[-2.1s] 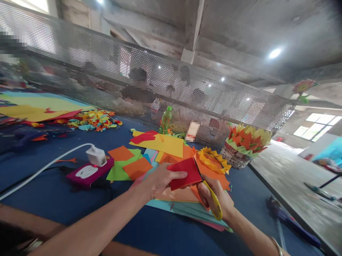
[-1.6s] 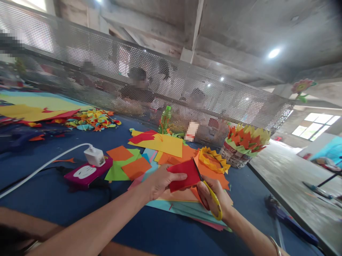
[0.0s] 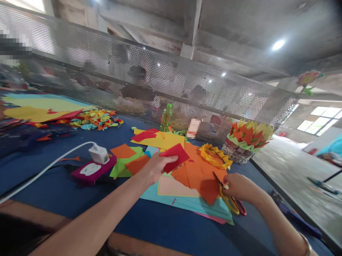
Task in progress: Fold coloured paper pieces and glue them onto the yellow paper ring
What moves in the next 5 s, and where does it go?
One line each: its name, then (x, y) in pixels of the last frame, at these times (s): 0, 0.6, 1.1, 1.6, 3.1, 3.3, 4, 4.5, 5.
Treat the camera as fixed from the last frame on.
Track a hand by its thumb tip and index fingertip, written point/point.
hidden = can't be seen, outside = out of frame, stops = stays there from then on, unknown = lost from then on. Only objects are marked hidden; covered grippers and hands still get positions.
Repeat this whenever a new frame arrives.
yellow and red handled scissors: (222, 186) (232, 198) stops
red paper square stack: (175, 157) (180, 165) (170, 151) (171, 151) hidden (163, 156) (193, 174) (189, 177) (191, 178)
orange paper sheets: hidden hidden hidden hidden (216, 161) (215, 163) (206, 169) (204, 177) (203, 180)
orange paper piece: (193, 176) (193, 176) (186, 172) (185, 171) hidden hidden hidden hidden hidden
left hand: (177, 153)/(178, 153) (181, 159)/(182, 162) (171, 146)/(172, 147) (171, 145)/(172, 146) unknown

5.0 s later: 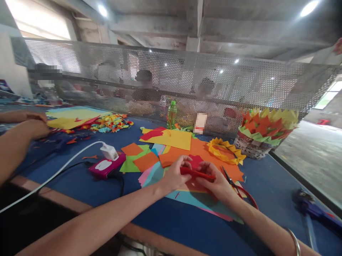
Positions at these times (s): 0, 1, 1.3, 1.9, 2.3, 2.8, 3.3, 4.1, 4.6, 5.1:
orange paper sheets: (207, 176) (209, 177) (209, 178) (208, 178) (209, 177) (208, 180) (211, 183) (210, 184) (210, 184) (211, 186)
left hand: (191, 177)/(192, 162) (192, 169)/(190, 168) (186, 170)/(187, 168) (185, 170)/(196, 162) (183, 171)/(194, 167) (185, 172)/(192, 166) (191, 164)/(183, 173) (188, 168)/(188, 169) (187, 170)/(191, 170) (191, 171)/(188, 176)
right hand: (197, 178)/(199, 166) (198, 174)/(196, 174) (200, 175)/(197, 174) (201, 178)/(194, 174) (202, 176)/(198, 162) (205, 174)/(197, 169) (202, 171)/(199, 169) (208, 174)/(199, 170) (209, 176)/(199, 170) (206, 176)/(198, 172)

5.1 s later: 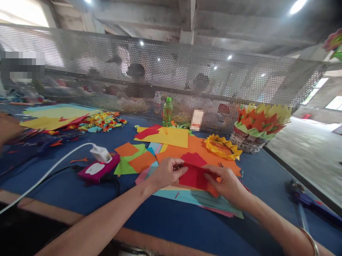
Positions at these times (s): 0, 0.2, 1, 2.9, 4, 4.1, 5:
yellow and red handled scissors: (240, 185) (240, 185) (240, 185) (208, 179) (206, 181) stops
red paper square stack: (193, 176) (191, 182) (183, 168) (175, 152) (177, 155) (178, 155) (181, 160)
orange paper sheets: (212, 184) (211, 186) (202, 167) (190, 141) (194, 145) (194, 145) (198, 149)
left hand: (190, 170)/(187, 175) (198, 183)/(193, 184) (189, 166)/(187, 169) (179, 149)/(179, 147) (183, 152)/(183, 152) (183, 152)/(184, 151) (185, 156)/(186, 155)
right hand: (206, 174)/(198, 170) (204, 179)/(195, 168) (213, 161)/(207, 159) (204, 173)/(197, 173) (199, 175)/(198, 180) stops

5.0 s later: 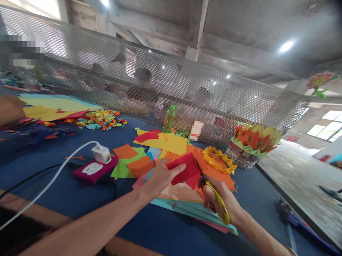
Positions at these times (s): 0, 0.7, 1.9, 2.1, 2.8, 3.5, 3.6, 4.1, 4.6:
yellow and red handled scissors: (212, 192) (212, 193) (214, 195) (214, 196) (214, 196) (214, 197) (218, 193) (228, 195) (226, 193)
red paper square stack: (183, 169) (184, 170) (187, 174) (188, 175) (189, 177) (189, 180) (187, 176) (178, 161) (180, 171)
orange paper sheets: (199, 160) (200, 162) (204, 165) (205, 167) (206, 169) (209, 173) (204, 189) (204, 189) (200, 183)
left hand: (188, 165)/(188, 164) (191, 167)/(190, 167) (193, 171)/(193, 175) (195, 173)/(194, 177) (197, 175)/(195, 180) (198, 178)/(196, 181) (195, 174)/(194, 178) (185, 158)/(182, 159) (182, 166)/(182, 166)
right hand: (202, 185)/(200, 192) (201, 184)/(201, 193) (202, 184)/(205, 196) (201, 184)/(206, 198) (200, 184)/(210, 204) (203, 183)/(209, 204) (210, 177)/(208, 195) (221, 184)/(221, 183) (195, 178)/(186, 174)

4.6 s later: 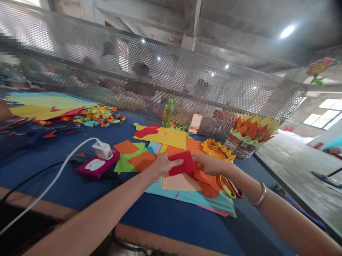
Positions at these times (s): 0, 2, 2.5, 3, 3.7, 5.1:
red paper square stack: (181, 163) hidden (181, 161) (182, 164) (180, 158) (195, 168)
orange paper sheets: (201, 174) (207, 180) (203, 182) (185, 138) hidden hidden
right hand: (196, 169)/(187, 165) (207, 171)/(213, 173) (208, 190)/(207, 189) (184, 143)/(186, 145) (173, 131)/(173, 134) (201, 170)/(202, 176)

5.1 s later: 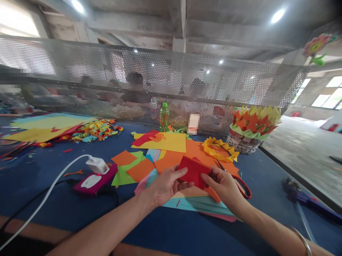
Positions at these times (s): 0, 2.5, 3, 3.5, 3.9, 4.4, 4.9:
yellow and red handled scissors: (238, 183) (238, 183) (238, 183) (238, 183) (238, 183) (232, 181) (207, 174)
red paper square stack: (193, 172) (163, 146) (167, 149) (170, 152) (170, 154) stops
small orange paper square: (167, 163) hidden (180, 168) (181, 169) hidden hidden hidden
left hand: (190, 169)/(190, 168) (163, 144)/(161, 144) (167, 147)/(165, 147) (168, 148)/(170, 149) stops

